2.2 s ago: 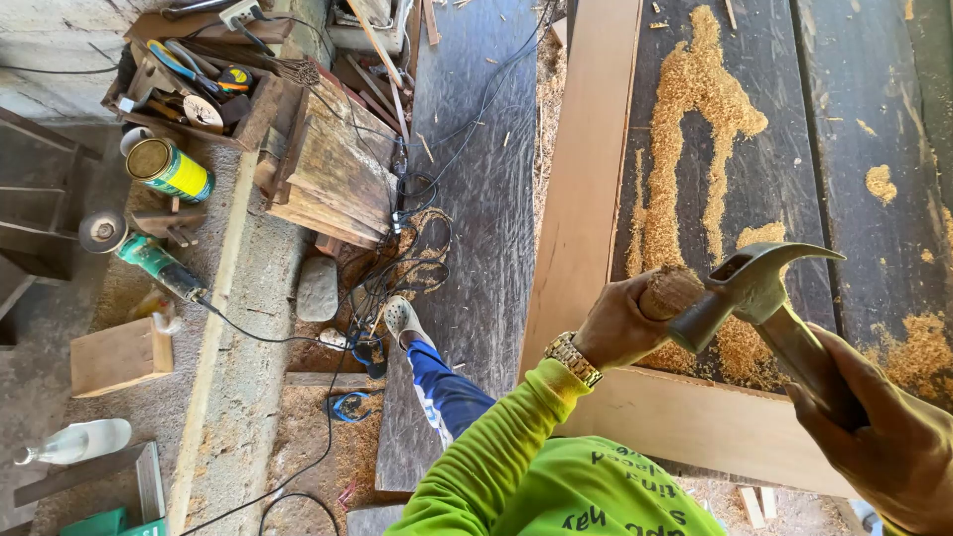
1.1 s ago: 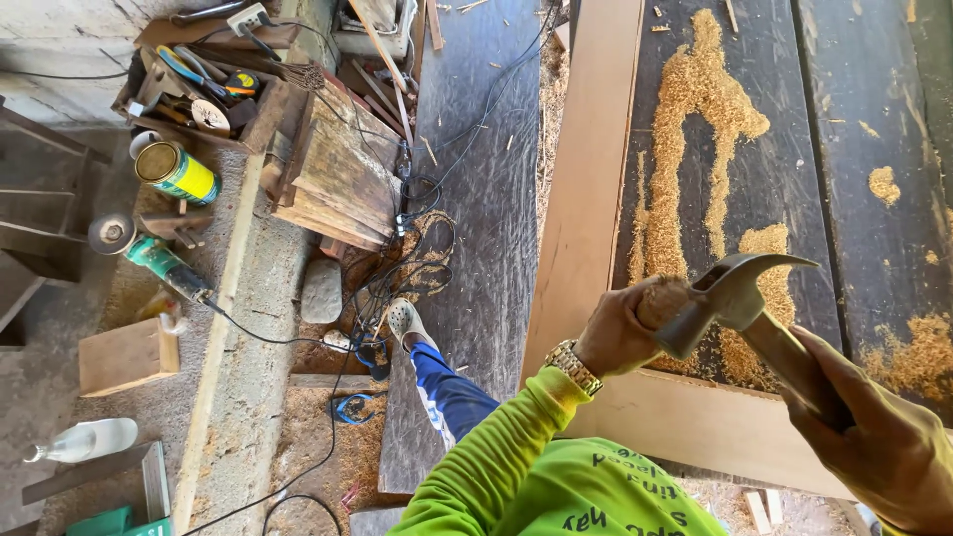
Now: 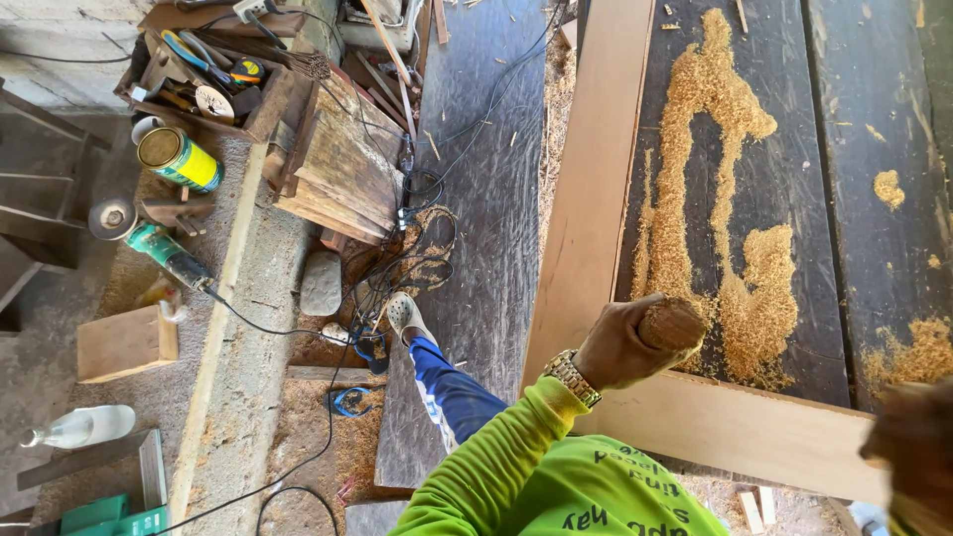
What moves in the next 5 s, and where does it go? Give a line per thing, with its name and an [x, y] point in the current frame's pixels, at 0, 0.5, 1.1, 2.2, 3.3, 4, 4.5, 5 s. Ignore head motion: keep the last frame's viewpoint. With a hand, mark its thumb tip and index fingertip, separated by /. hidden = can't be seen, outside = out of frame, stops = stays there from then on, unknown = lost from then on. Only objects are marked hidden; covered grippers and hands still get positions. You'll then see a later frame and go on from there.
claw hammer: [938, 424] [786, 342] [768, 397] [775, 381] [781, 364] [733, 246] [739, 236] outside
wooden-handled chisel: [658, 331] [638, 317] [564, 284] [686, 220] [687, 223] [657, 236] [663, 233] [657, 218]
left hand: [691, 353]/[687, 314] [680, 333]/[674, 299] [608, 280]/[593, 269] [727, 237]/[719, 214] [725, 243]/[719, 211] [699, 239]/[697, 213] [698, 240]/[693, 212] [690, 230]/[685, 207]
right hand: [789, 413]/[790, 350] [787, 405]/[818, 396] [734, 455]/[756, 455] [749, 433]/[776, 429] [757, 421]/[791, 406] [764, 316]/[783, 244] [815, 283]/[838, 265] [908, 239]/outside

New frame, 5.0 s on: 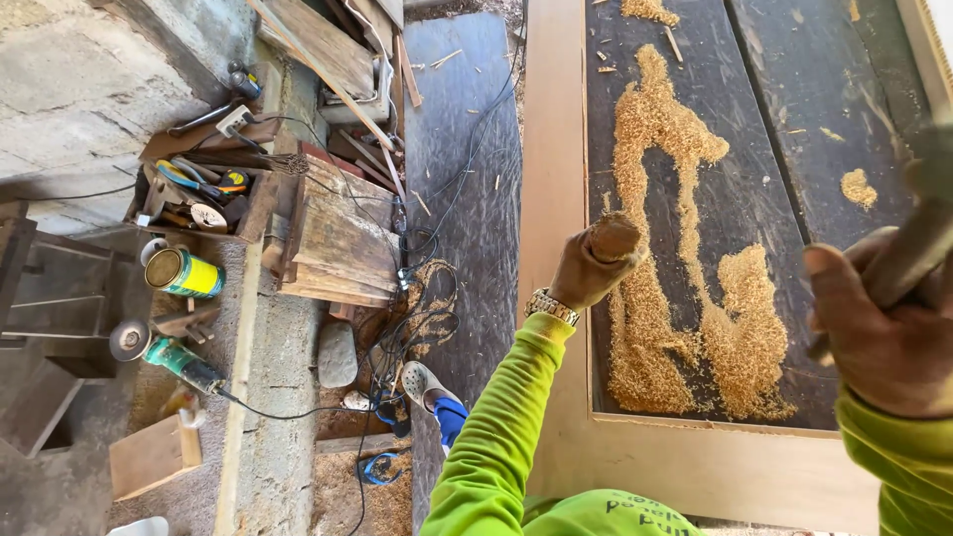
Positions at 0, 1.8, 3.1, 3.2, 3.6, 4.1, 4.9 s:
claw hammer: [908, 246] [674, 257] [745, 257] [751, 257] [882, 314] [859, 240] [729, 289]
wooden-handled chisel: [609, 250] [601, 264] [603, 258] [602, 260] [607, 272] [603, 284] [606, 261]
left hand: [641, 258]/[634, 236] [642, 274]/[635, 238] [635, 265]/[625, 245] [637, 268]/[628, 247] [639, 282]/[631, 254] [637, 292]/[628, 264] [632, 271]/[630, 245]
right hand: [814, 261]/[894, 190] [715, 324]/[715, 272] [734, 326]/[784, 323] [735, 326]/[790, 327] [855, 297]/[856, 306] [767, 313]/[792, 324] [734, 347]/[776, 354]

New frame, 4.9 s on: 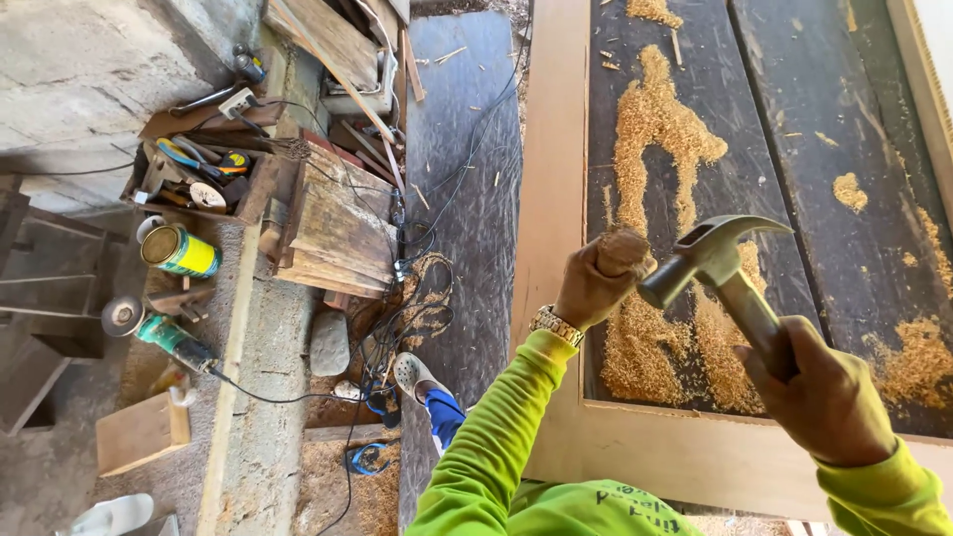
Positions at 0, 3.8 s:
claw hammer: [737, 295] [742, 409]
right hand: [739, 353]/[781, 362] [699, 424]/[713, 450]

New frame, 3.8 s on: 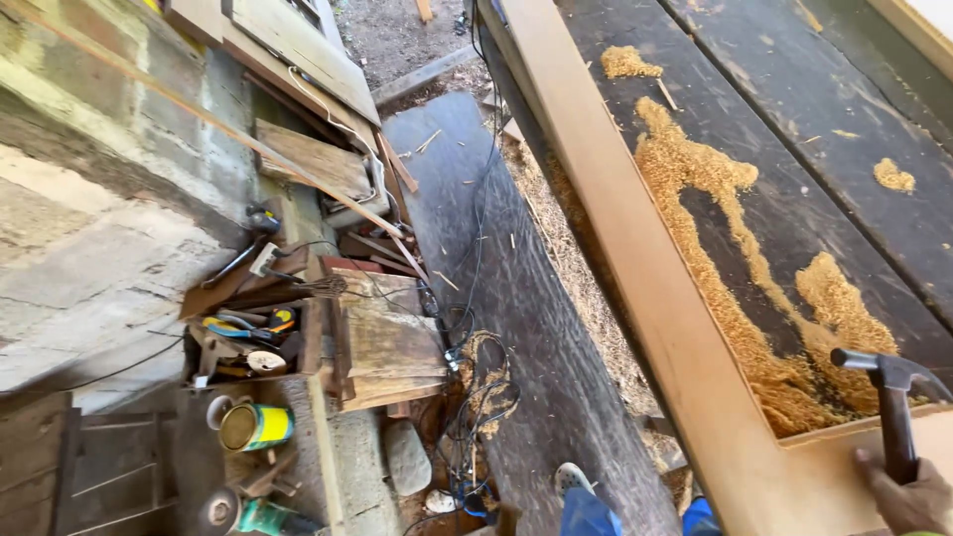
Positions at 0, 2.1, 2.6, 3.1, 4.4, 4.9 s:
claw hammer: [895, 414] hidden hidden [661, 239] [704, 138] [669, 112]
wooden-handled chisel: hidden [521, 99] [614, 50] [627, 83] [628, 110] [620, 117]

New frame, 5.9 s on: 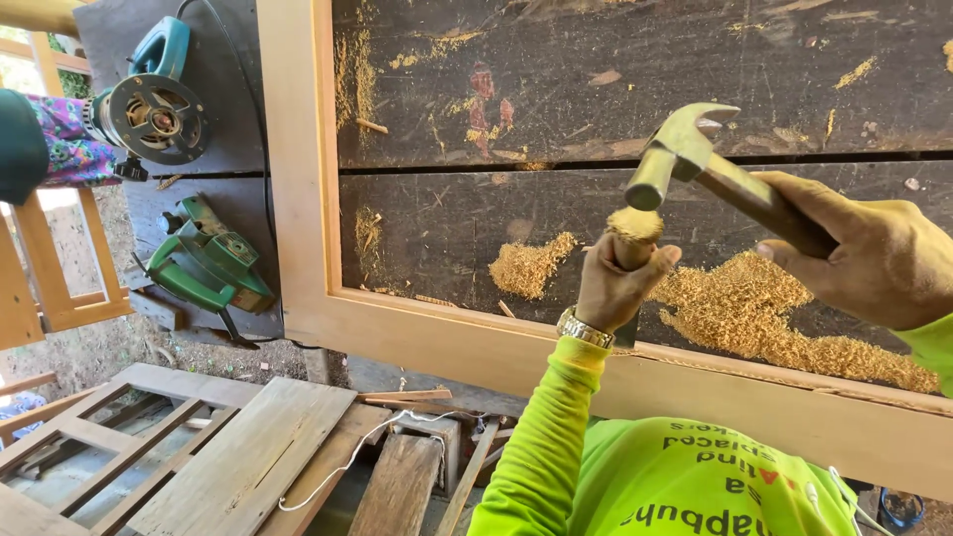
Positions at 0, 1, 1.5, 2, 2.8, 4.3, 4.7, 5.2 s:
claw hammer: [727, 182] [706, 200] [771, 193] [817, 194] [857, 215] [792, 175] [786, 196] [895, 85]
wooden-handled chisel: [630, 268] [611, 270] [626, 304] [586, 259] [647, 259] [630, 250] [671, 250] [674, 254]
left hand: [672, 255]/[655, 247] [653, 246]/[639, 253] [677, 313]/[648, 287] [617, 256]/[588, 230] [691, 241]/[665, 250] [672, 224]/[655, 233] [718, 232]/[683, 237] [723, 236]/[696, 233]
right hand: [755, 253]/[761, 173] [762, 261]/[737, 188] [795, 259]/[797, 187] [822, 272]/[847, 204] [826, 273]/[861, 266] [800, 247]/[817, 175] [804, 260]/[816, 188] [847, 177]/[897, 83]

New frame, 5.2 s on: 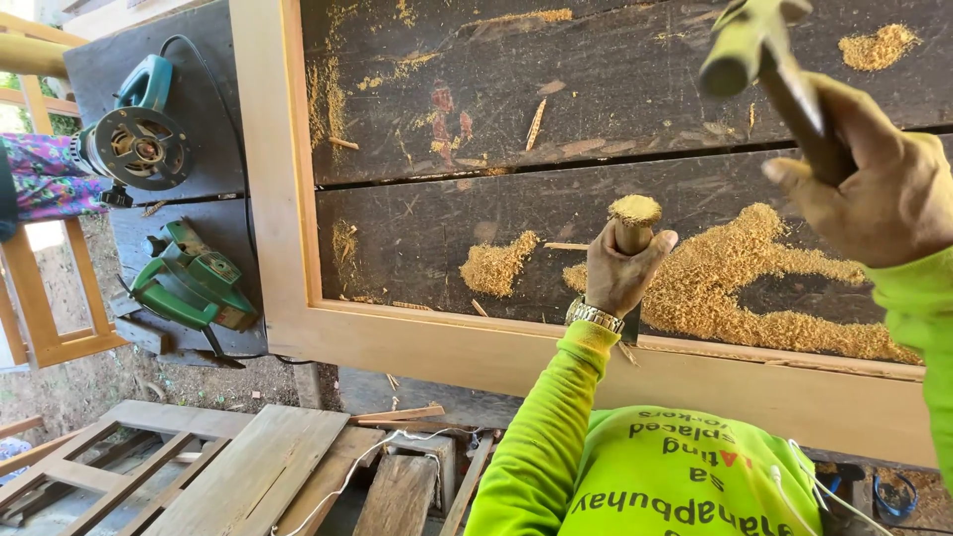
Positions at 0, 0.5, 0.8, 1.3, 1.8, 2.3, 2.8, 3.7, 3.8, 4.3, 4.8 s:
claw hammer: [789, 92] [702, 179] [772, 83] [722, 170] [756, 157] [781, 138] [768, 146] [697, 196] [714, 165] [698, 189] [778, 147]
wooden-handled chisel: [631, 256] [631, 257] [634, 249] [628, 249] [646, 249] [626, 244] [641, 245] [644, 255] [645, 249] stops
left hand: [673, 237]/[650, 235] [674, 236]/[655, 242] [677, 231]/[654, 234] [670, 225]/[649, 230] [691, 227]/[667, 229] [673, 219]/[655, 222] [688, 226]/[664, 229] [689, 231]/[672, 227] [688, 231]/[672, 225] [689, 231]/[673, 234] [686, 220]/[664, 225]
right hand: [762, 175]/[789, 91] [748, 222]/[723, 157] [764, 180]/[763, 134] [748, 227]/[744, 161] [781, 216]/[779, 145] [794, 210]/[807, 125] [788, 212]/[801, 136] [766, 226]/[730, 175] [785, 208]/[746, 140] [742, 230]/[718, 172] [785, 214]/[802, 141]

